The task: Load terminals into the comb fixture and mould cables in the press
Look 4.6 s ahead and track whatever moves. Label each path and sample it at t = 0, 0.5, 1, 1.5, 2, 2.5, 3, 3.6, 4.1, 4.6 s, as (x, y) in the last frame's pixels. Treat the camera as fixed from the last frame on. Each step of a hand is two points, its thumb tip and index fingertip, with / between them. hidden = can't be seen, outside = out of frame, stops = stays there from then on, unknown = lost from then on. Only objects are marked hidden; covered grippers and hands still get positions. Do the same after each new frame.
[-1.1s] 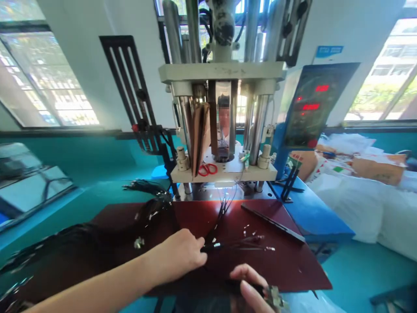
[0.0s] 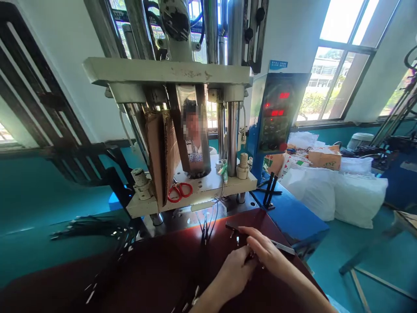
long metal comb fixture bar: (262, 239) (268, 240) (259, 245) (252, 242) (255, 245) (253, 247) (253, 246) (252, 250) stops
bunch of black cables with metal terminals: (240, 254) (235, 252) (242, 262) (245, 268) (241, 258) (243, 265) (233, 252) (241, 260) (239, 262) (236, 257)
left hand: (256, 258)/(255, 266) (246, 252)/(243, 258) (254, 267)/(252, 273) (256, 275)/(257, 284) (253, 257)/(251, 269) (255, 269)/(253, 280) (247, 249)/(245, 251) (250, 263)/(246, 269) (250, 262)/(246, 269) (246, 249)/(242, 254)
right hand: (250, 235)/(242, 228) (290, 264)/(284, 261) (268, 251)/(260, 260) (258, 254)/(255, 264) (261, 252)/(257, 264) (259, 254)/(252, 258) (259, 254)/(252, 258) (259, 257)/(253, 244) stops

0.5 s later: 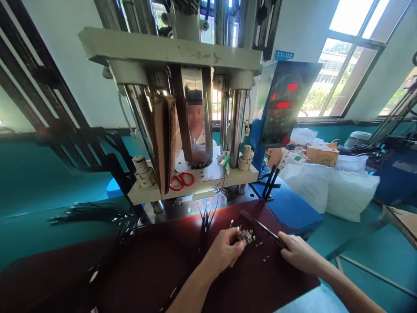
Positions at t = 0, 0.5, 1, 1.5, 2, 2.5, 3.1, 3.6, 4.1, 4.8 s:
long metal comb fixture bar: (266, 230) (259, 233) (252, 230) (255, 233) (253, 235) (253, 234) (252, 237) (247, 238) (249, 237) (246, 238)
bunch of black cables with metal terminals: (236, 239) (241, 248) (244, 254) (242, 245) (242, 251) (234, 239) (241, 246) (239, 248) (236, 244) (236, 248)
left hand: (247, 239)/(243, 244) (253, 253)/(251, 258) (255, 260)/(255, 268) (252, 244)/(250, 254) (254, 255)/(252, 264) (247, 236)/(245, 238) (250, 249)/(246, 255) (250, 248)/(245, 255) (247, 237)/(242, 242) (248, 240)/(246, 243)
right hand: (286, 251)/(280, 248) (267, 239)/(259, 246) (258, 241)/(254, 251) (260, 240)/(256, 250) (258, 241)/(251, 245) (258, 242)/(251, 245) (258, 244)/(253, 232) (254, 245)/(248, 232) stops

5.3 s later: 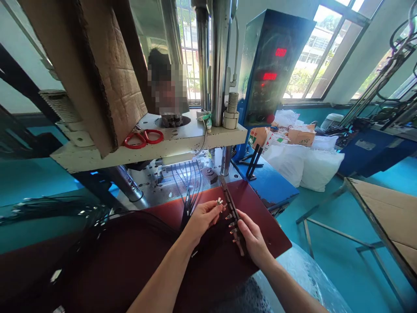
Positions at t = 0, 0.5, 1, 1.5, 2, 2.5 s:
left hand: (222, 203)/(224, 211) (223, 209)/(223, 215) (222, 207)/(221, 212) (218, 205)/(214, 214) (217, 204)/(215, 214) (190, 190)/(200, 198)
right hand: (239, 219)/(234, 210) (236, 222)/(231, 211) (233, 223)/(228, 212) (236, 224)/(231, 213) (232, 225)/(226, 214) (236, 224)/(229, 214)

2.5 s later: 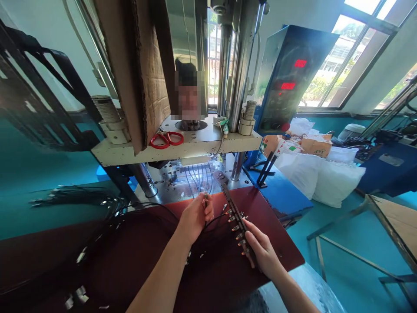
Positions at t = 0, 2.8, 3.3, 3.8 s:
long metal comb fixture bar: (238, 223) (226, 219) stops
bunch of black cables with moulded ends: (200, 187) (199, 193) (214, 191) (247, 225)
left hand: (205, 192)/(213, 201) (201, 180)/(203, 177) (213, 175)/(220, 176) (259, 233)/(260, 244)

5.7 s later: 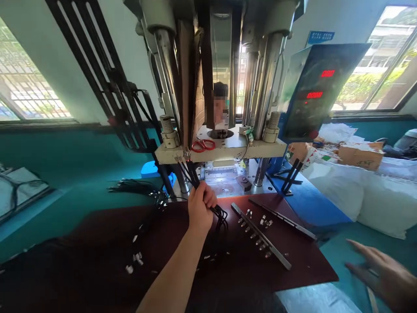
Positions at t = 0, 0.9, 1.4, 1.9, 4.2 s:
long metal comb fixture bar: (261, 235) (261, 235) (261, 235) (271, 244) hidden
bunch of black cables with metal terminals: (235, 243) hidden hidden (233, 245) (215, 180)
bunch of black cables with moulded ends: (201, 190) (117, 175) (84, 153) hidden hidden
left hand: (208, 179)/(207, 192) (121, 165)/(124, 178) (86, 148)/(89, 149) (169, 228)/(191, 209) (209, 189)/(206, 191)

